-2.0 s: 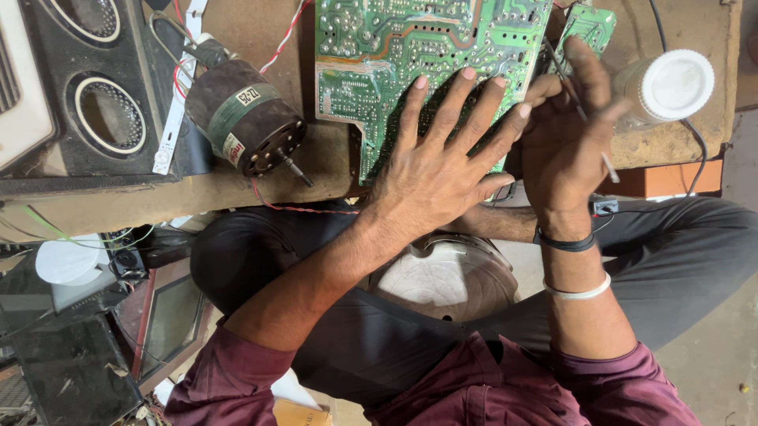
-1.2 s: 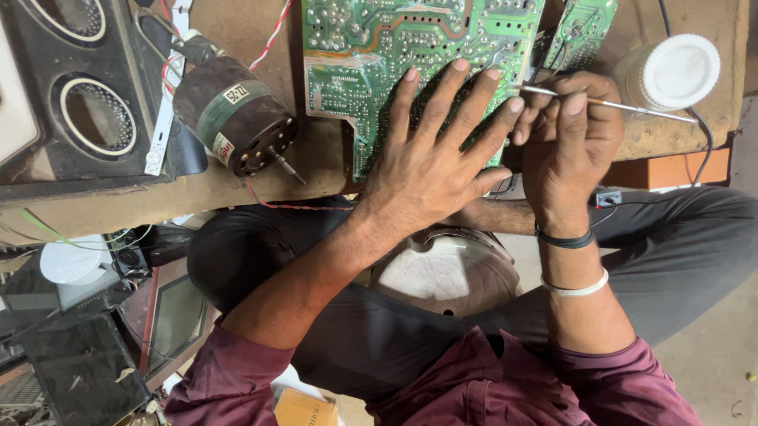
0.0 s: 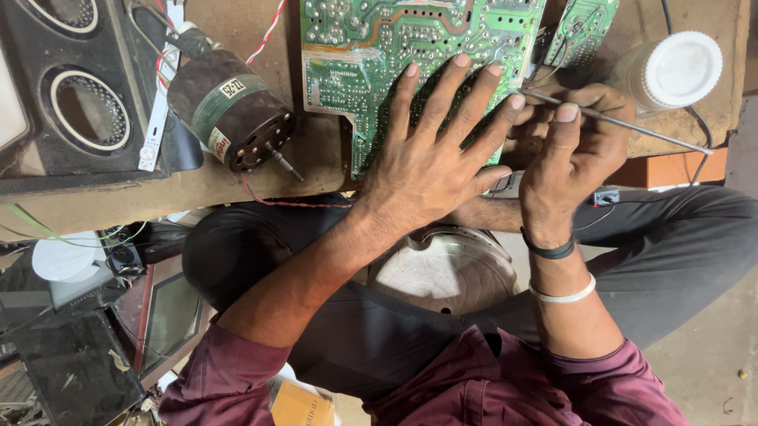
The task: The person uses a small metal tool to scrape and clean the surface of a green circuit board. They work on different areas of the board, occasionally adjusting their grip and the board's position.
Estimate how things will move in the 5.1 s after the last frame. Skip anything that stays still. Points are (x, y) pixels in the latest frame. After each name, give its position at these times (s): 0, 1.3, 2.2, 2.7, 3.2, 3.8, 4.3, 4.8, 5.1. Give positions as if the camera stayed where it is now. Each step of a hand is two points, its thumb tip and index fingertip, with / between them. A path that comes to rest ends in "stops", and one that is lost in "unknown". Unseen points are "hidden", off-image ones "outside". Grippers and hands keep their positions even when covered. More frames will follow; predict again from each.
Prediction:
thin metal scraping tool: (615, 121) (620, 120) (610, 137) (590, 190) (581, 207) (577, 207) (583, 202) (582, 190) (581, 195)
left hand: (500, 177)/(509, 104) (508, 175)/(513, 100) (507, 177)/(510, 102) (502, 177)/(493, 102) (505, 183)/(500, 100) (501, 179)/(496, 99) (493, 195)/(502, 95) (504, 193)/(502, 93) (504, 193)/(496, 99)
right hand: (575, 104)/(569, 107) (582, 95)/(572, 106) (558, 110)/(567, 117) (527, 157)/(556, 164) (522, 169)/(548, 180) (515, 168)/(546, 182) (521, 158)/(549, 174) (521, 164)/(550, 172) (525, 167)/(548, 181)

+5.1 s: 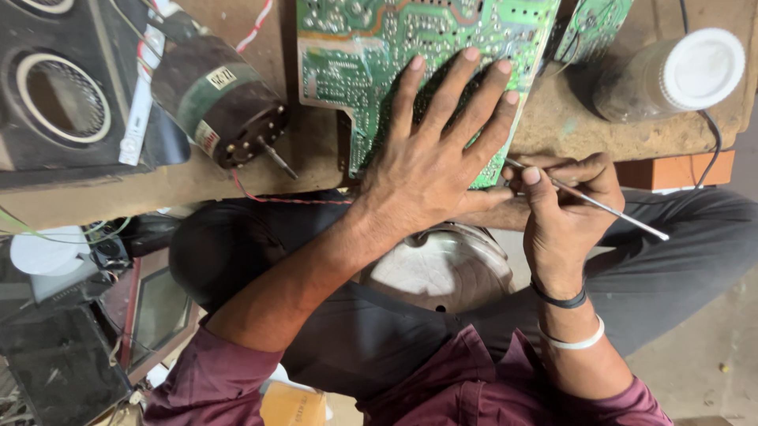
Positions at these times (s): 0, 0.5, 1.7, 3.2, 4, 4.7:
thin metal scraping tool: (587, 199) (588, 200) (618, 191) (566, 221) (550, 208) (529, 208)
large green circuit board: (419, 38) (419, 40) (423, 45) (416, 35) (398, 55) (347, 32)
left hand: (508, 195)/(503, 97) (509, 197)/(505, 98) (505, 210)/(495, 114) (492, 188)/(498, 88) (463, 184)/(480, 88) (438, 183)/(421, 96)
right hand: (531, 168)/(554, 183) (533, 168)/(556, 186) (544, 148)/(557, 155) (505, 189)/(515, 192) (494, 172)/(520, 188) (453, 189)/(466, 186)

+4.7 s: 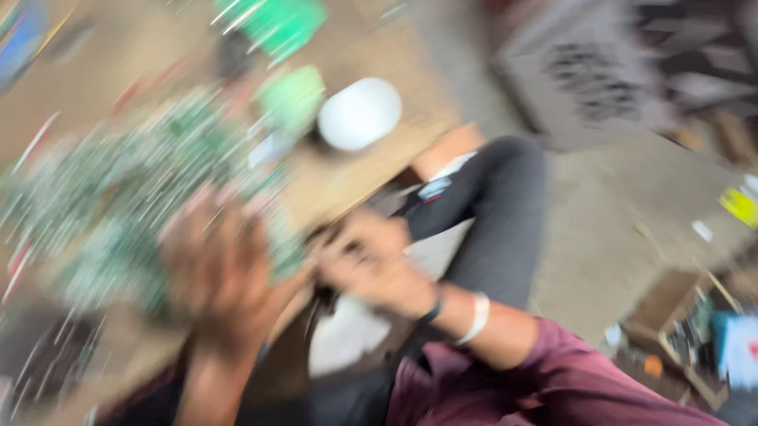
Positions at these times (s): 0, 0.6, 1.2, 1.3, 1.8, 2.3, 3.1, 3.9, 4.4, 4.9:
thin metal scraping tool: (396, 240) (381, 249) (395, 264) (387, 265) (422, 254) (411, 242) (410, 243) (412, 227) (417, 218) (415, 225)
large green circuit board: (154, 195) (199, 154) (188, 159) (186, 170) (219, 163) (213, 170) (207, 165) (214, 161) stops
left hand: (317, 260)/(254, 206) (313, 239)/(265, 176) (314, 240)/(270, 176) (323, 241)/(274, 177) (350, 238)/(303, 169) (353, 235)/(300, 163) (350, 234)/(297, 165) (345, 236)/(296, 169) (347, 234)/(296, 170) (342, 228)/(295, 169)
right hand: (324, 263)/(333, 254) (336, 246)/(359, 241) (343, 255)/(370, 252) (338, 255)/(365, 251) (362, 234)/(381, 232) (353, 223)/(380, 225) (350, 223)/(378, 225) (356, 222)/(380, 218) (357, 215)/(378, 200) (352, 218)/(369, 213)

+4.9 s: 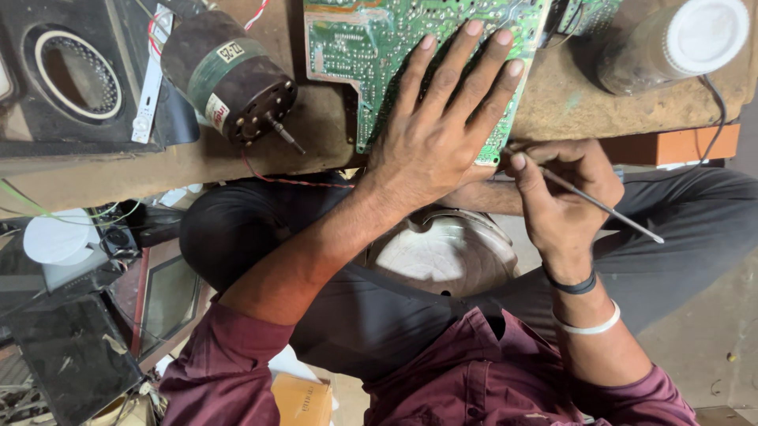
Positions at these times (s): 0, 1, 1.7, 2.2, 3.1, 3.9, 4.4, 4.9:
thin metal scraping tool: (585, 196) (575, 202) (548, 207) (528, 211) (535, 211) (552, 202) (547, 208) (544, 215)
large green circuit board: (424, 21) (427, 20) outside outside (402, 22) (415, 2) stops
left hand: (493, 159)/(510, 67) (491, 158)/(507, 65) (489, 162)/(516, 66) (479, 159)/(482, 64) (474, 167)/(496, 68) (485, 159)/(503, 53) (484, 157)/(500, 55) (484, 160)/(501, 58)
right hand: (519, 153)/(538, 158) (517, 157)/(535, 165) (526, 161)/(536, 156) (502, 184)/(523, 184) (507, 178)/(515, 170) (502, 148)/(515, 150) (502, 151)/(515, 154) (500, 169)/(514, 170)

